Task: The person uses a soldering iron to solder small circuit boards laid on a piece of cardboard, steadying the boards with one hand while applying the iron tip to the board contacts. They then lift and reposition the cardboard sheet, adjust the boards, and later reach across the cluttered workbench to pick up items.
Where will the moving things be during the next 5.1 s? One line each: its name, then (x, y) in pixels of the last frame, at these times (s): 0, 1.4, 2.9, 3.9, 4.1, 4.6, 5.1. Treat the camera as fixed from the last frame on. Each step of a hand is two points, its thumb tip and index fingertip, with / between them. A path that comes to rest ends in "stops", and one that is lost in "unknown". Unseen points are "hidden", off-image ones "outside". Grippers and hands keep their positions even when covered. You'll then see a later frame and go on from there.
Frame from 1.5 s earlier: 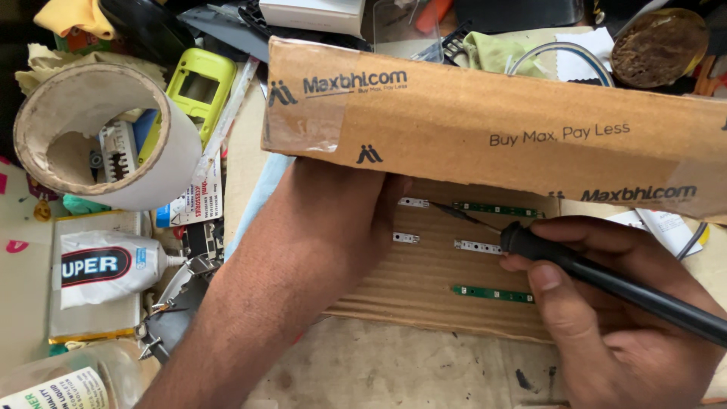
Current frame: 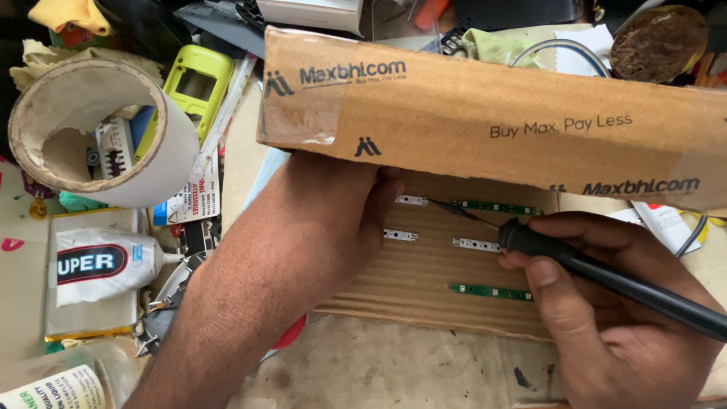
left hand: (387, 188)/(384, 166) (386, 185)/(386, 161) (394, 182)/(397, 146) (385, 192)/(394, 149) (385, 191)/(391, 152) (380, 195)/(385, 162) (393, 182)/(396, 145)
right hand: (541, 256)/(550, 225) (541, 253)/(549, 226) (558, 249)/(564, 219) (544, 254)/(555, 221) (547, 254)/(555, 224) (547, 252)/(551, 225) (551, 248)/(561, 220)

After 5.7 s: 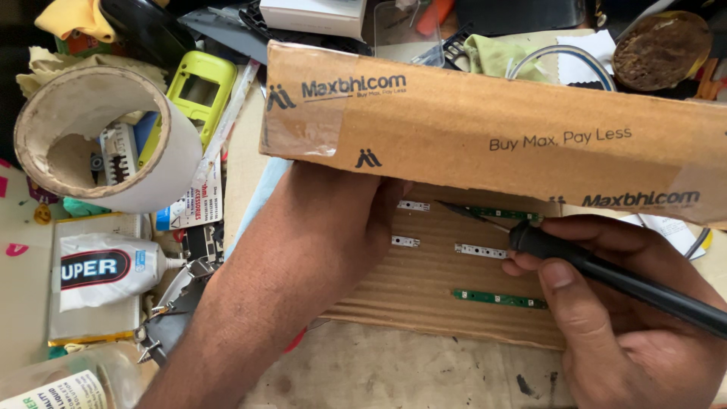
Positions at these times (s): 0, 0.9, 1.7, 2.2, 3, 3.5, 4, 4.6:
black soldering iron: (586, 264) (582, 270) (581, 268) (579, 269) (573, 280) (561, 282) (560, 280) (587, 272)
right hand: (556, 257)/(566, 226) (551, 263)/(558, 232) (550, 262)/(556, 232) (547, 259)/(554, 232) (539, 270)/(545, 243) (525, 276)/(533, 246) (525, 273)/(534, 243) (558, 269)/(565, 236)

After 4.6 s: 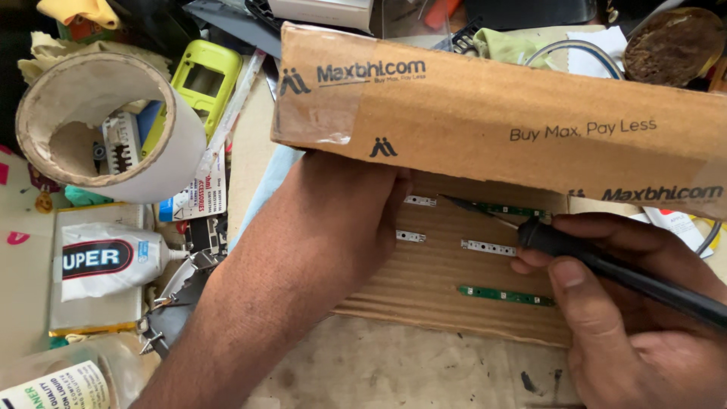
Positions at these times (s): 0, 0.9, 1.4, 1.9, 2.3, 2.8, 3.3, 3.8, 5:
left hand: (399, 186)/(399, 161) (398, 186)/(398, 163) (399, 186)/(399, 160) (399, 187)/(399, 160) (396, 190)/(399, 164) (399, 187)/(402, 157) (403, 190)/(406, 162) (403, 199)/(402, 184) (386, 270)/(399, 248)
right hand: (566, 259)/(573, 227) (557, 252)/(565, 226) (553, 250)/(562, 225) (553, 250)/(561, 225) (554, 250)/(562, 224) (567, 246)/(579, 220) (573, 254)/(585, 225) (568, 253)/(577, 223) outside

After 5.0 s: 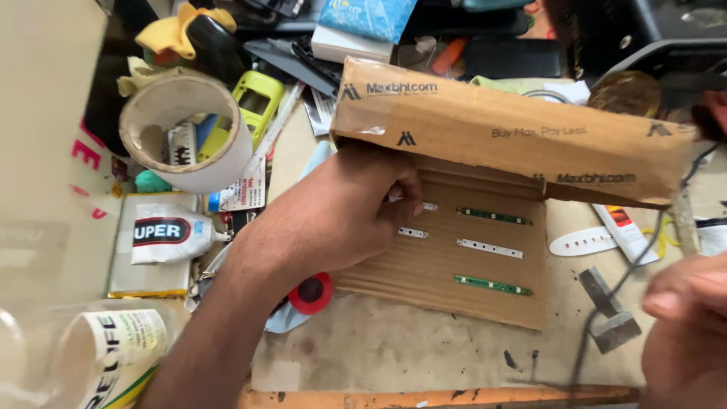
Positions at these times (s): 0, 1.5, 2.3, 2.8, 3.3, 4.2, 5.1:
Maxbhi cardboard box with LED strips: (477, 187) (477, 187) (477, 187) (496, 151) (511, 150) (516, 153) (514, 156)
left hand: (401, 214)/(410, 201) (406, 151)/(418, 112) (410, 168)/(421, 146) (417, 186)/(420, 161) (434, 185)/(482, 149) (432, 192)/(473, 163) (424, 199)/(461, 178)
right hand: (675, 315)/(672, 303) (581, 210)/(609, 181) (593, 215)/(620, 184) (620, 140)/(682, 81) (652, 148)/(726, 91) (662, 143)/outside (654, 145)/outside

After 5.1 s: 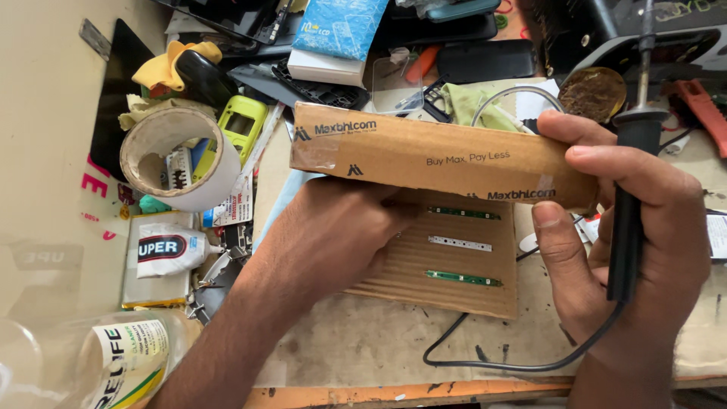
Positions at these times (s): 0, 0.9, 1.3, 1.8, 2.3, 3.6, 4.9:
black soldering iron: (636, 159) (641, 160) (668, 158) (696, 206) hidden hidden hidden
Maxbhi cardboard box with LED strips: (437, 199) (434, 203) (443, 202) (462, 209) (471, 233) (463, 239) (465, 241)
left hand: (369, 234)/(406, 212) (385, 266)/(426, 244) (369, 235)/(415, 203) (386, 245)/(415, 223) (396, 246)/(423, 230) (412, 305)/(405, 259) (391, 310)/(420, 298)
right hand: (536, 200)/(588, 166) (537, 205)/(592, 171) (540, 210)/(609, 165) (575, 202)/(643, 166) (619, 208)/(648, 148) unknown

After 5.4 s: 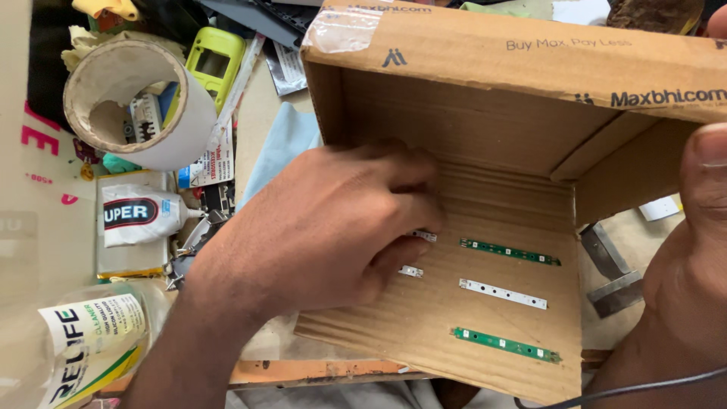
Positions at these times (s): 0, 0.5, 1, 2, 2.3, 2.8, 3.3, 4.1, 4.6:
left hand: (402, 254)/(416, 239) (413, 254)/(412, 227) (410, 251)/(401, 235) (378, 264)/(431, 230) (377, 266)/(435, 238) (383, 261)/(431, 231) (376, 264)/(431, 236) (407, 245)/(425, 227) (379, 229)/(412, 193)
right hand: (706, 144)/(667, 135) (701, 151)/(706, 97) (697, 149)/(701, 95) (699, 145)/(699, 100) (694, 148)/(666, 134) (700, 142)/(706, 94) (700, 143)/(696, 109) (694, 160)/(667, 153) (696, 176)/(686, 152)

